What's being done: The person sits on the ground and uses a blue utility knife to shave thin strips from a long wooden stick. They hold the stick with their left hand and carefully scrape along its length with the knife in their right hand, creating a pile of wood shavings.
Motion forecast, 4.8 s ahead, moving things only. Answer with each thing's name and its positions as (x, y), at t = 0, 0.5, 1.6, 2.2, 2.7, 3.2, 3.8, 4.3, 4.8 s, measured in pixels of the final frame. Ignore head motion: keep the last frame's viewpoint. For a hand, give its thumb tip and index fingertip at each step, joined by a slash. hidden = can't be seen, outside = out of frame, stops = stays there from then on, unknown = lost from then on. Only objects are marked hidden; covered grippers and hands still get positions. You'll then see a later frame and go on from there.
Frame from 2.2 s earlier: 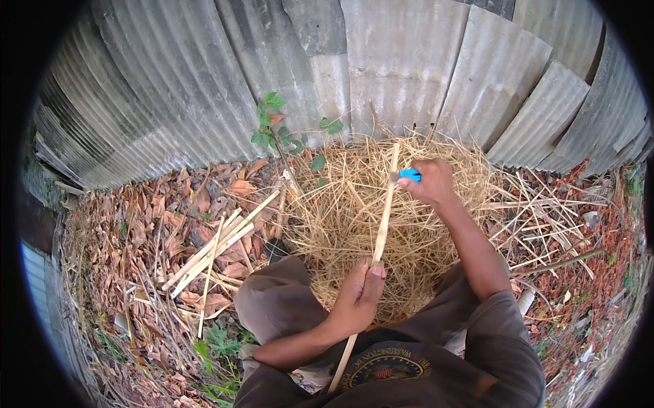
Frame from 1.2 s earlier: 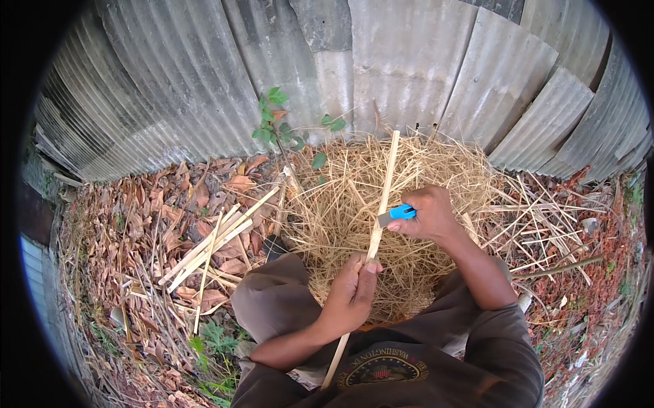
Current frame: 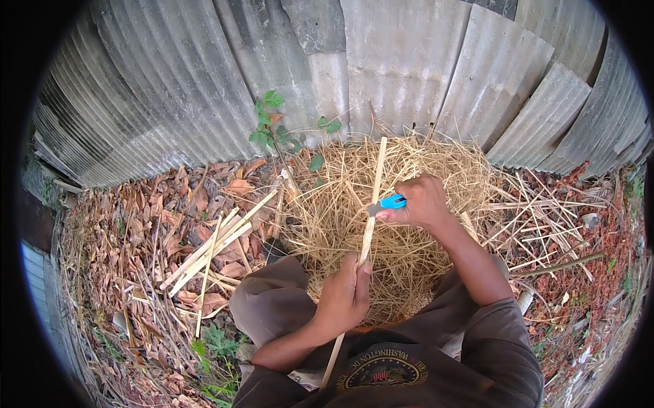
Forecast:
long thin wooden stick: (364, 257) (396, 277) (369, 259) (369, 261) (367, 253) (376, 262) (364, 253) (364, 257) (368, 257)
blue utility knife: (390, 203) (456, 141) (403, 186) (415, 156) (398, 205) (417, 155) (398, 204) (393, 203) (425, 166)
left hand: (367, 268)/(365, 268) (385, 286)/(385, 285) (371, 276)/(370, 247) (378, 277)/(377, 247) (367, 266)/(366, 238) (378, 286)/(383, 256) (367, 272)/(365, 241) stops
right hand: (375, 222)/(405, 204) (437, 134)/(455, 160) (387, 199)/(419, 191) (409, 153)/(435, 162) (384, 215)/(411, 207) (403, 159)/(426, 172) (385, 216)/(415, 207) (378, 221)/(410, 203) (413, 165)/(428, 181)

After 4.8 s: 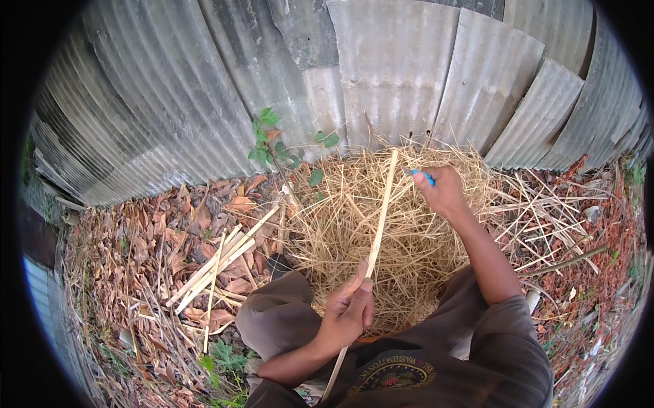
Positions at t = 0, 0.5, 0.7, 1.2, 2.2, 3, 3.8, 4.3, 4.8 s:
blue utility knife: (423, 176) (404, 185) (401, 198) (390, 213) (400, 223) (389, 202) (405, 198) (394, 211) (437, 163)
right hand: (411, 177)/(427, 191) (387, 197)/(416, 199) (385, 209)/(413, 206) (376, 233)/(405, 211) (385, 236)/(412, 220) (377, 217)/(408, 201) (388, 210)/(418, 205) (379, 232)/(408, 211) (426, 161)/(438, 182)

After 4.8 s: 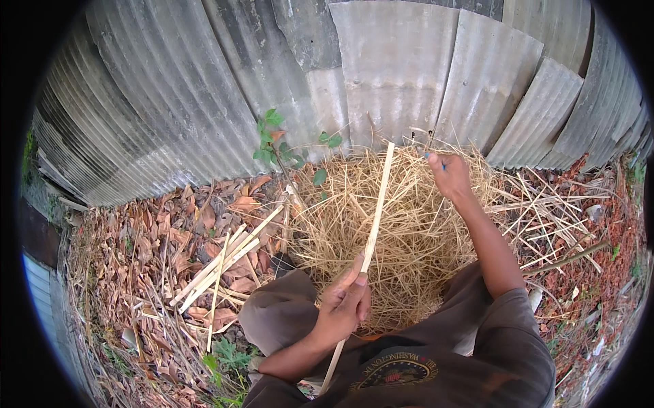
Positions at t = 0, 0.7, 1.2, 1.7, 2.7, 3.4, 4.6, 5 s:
long thin wooden stick: (366, 263) (364, 269) (371, 268) (376, 271) (373, 269) (404, 286) (366, 257) (370, 270)
blue utility knife: (435, 161) (389, 209) (418, 185) (410, 174) (407, 191) (445, 149) (394, 223) (399, 211)
left hand: (365, 281)/(366, 250) (365, 279)/(366, 252) (368, 283)/(371, 252) (370, 282)/(372, 254) (368, 284)/(367, 252) (388, 309)/(393, 273) (371, 265)/(370, 248) (376, 263)/(379, 249)
right hand: (423, 160)/(436, 180) (375, 223)/(404, 210) (410, 187)/(426, 196) (393, 188)/(419, 192) (386, 211)/(414, 207) (424, 142)/(441, 169) (379, 240)/(411, 224) (389, 229)/(416, 204)

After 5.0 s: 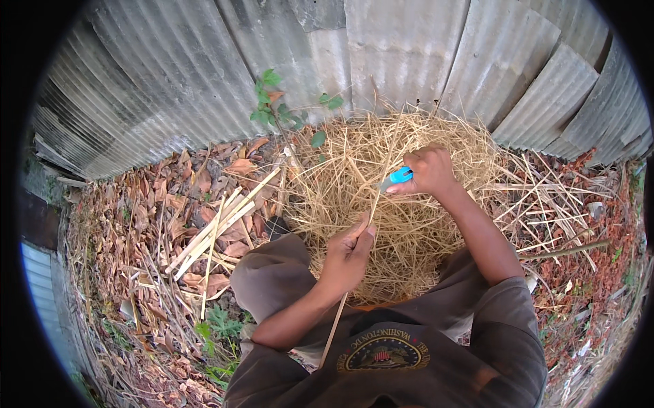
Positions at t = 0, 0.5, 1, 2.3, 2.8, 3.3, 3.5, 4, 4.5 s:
long thin wooden stick: (365, 237) (365, 233) (360, 237) (369, 248) (352, 230) (363, 269) (355, 239) (367, 238) (355, 289)
blue utility knife: (400, 176) (396, 174) (392, 173) (420, 139) (398, 176) (433, 120) (455, 125) (390, 195) (493, 129)
left hand: (372, 230)/(376, 214) (375, 216)/(379, 205) (373, 218)/(380, 219) (375, 241)/(377, 232) (352, 238)/(359, 230) (365, 259)/(371, 247) (349, 254)/(357, 240) (368, 264)/(369, 245) (362, 292)/(366, 276)
right hand: (388, 194)/(418, 171) (387, 180)/(411, 185) (380, 185)/(411, 179) (418, 164)/(439, 157) (389, 179)/(414, 184) (404, 145)/(431, 155) (442, 123)/(457, 148) (375, 217)/(410, 195) (457, 120)/(466, 146)

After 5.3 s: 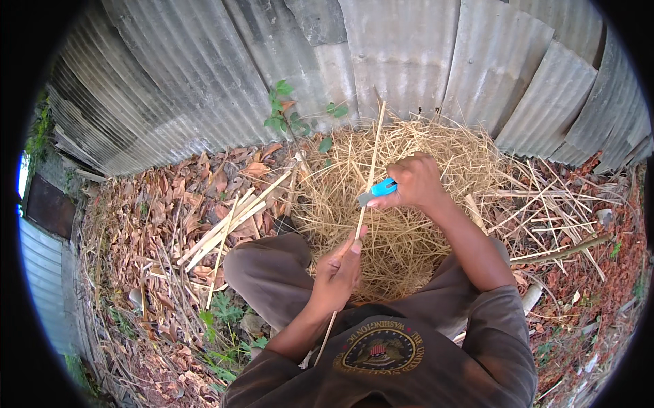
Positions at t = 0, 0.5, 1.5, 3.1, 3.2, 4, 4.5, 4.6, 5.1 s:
long thin wooden stick: (358, 233) (338, 235) (336, 242) (349, 238) (349, 237) (350, 242) (351, 246) (348, 245) (318, 257)
blue utility knife: (382, 189) (376, 192) (406, 156) (372, 197) (372, 197) (382, 189) (375, 217) (372, 210) (450, 129)
left hand: (356, 247)/(362, 228) (330, 252)/(347, 239) (326, 257)/(342, 249) (345, 248)/(359, 251) (346, 249)/(359, 252) (345, 257)/(359, 260) (344, 262)/(356, 266) (345, 260)/(357, 263) (318, 272)/(326, 275)
right hand: (367, 209)/(403, 185) (362, 205)/(394, 193) (395, 159)/(421, 169) (357, 219)/(393, 193) (358, 219)/(393, 192) (365, 203)/(401, 192) (358, 240)/(397, 215) (358, 233)/(395, 207) (433, 118)/(445, 143)

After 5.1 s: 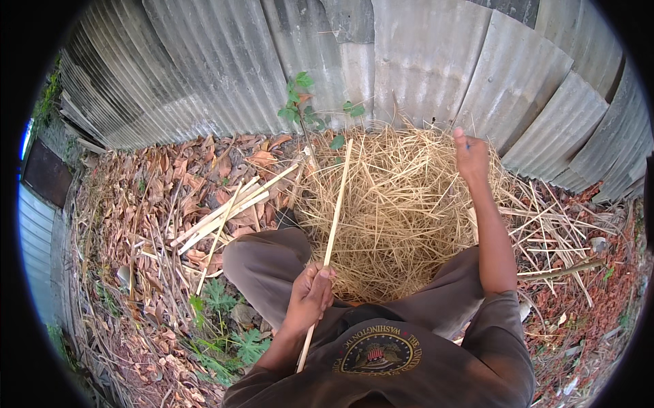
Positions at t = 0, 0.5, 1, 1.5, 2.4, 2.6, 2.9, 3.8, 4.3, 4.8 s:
long thin wooden stick: (328, 255) (348, 244) (342, 244) (350, 246) (350, 243) (352, 244) (363, 271) (353, 251) (339, 242) (345, 241)
blue utility knife: (465, 143) (383, 195) (391, 191) (381, 200) (370, 223) (379, 206) (469, 127) (387, 199) (379, 206) (375, 211)
left hand: (326, 270)/(334, 273) (346, 257)/(354, 258) (339, 262)/(348, 260) (351, 254)/(353, 251) (347, 261)/(353, 251) (350, 258)/(356, 251) (344, 298)/(350, 289) (350, 269)/(353, 260) (336, 266)/(340, 265) (343, 268)/(344, 259)
right hand: (451, 130)/(457, 155) (369, 217)/(405, 197) (375, 203)/(402, 198) (368, 220)/(397, 195) (358, 239)/(392, 222) (363, 223)/(399, 206) (435, 130)/(450, 157) (376, 219)/(406, 196) (364, 216)/(394, 209) (360, 226)/(392, 210)

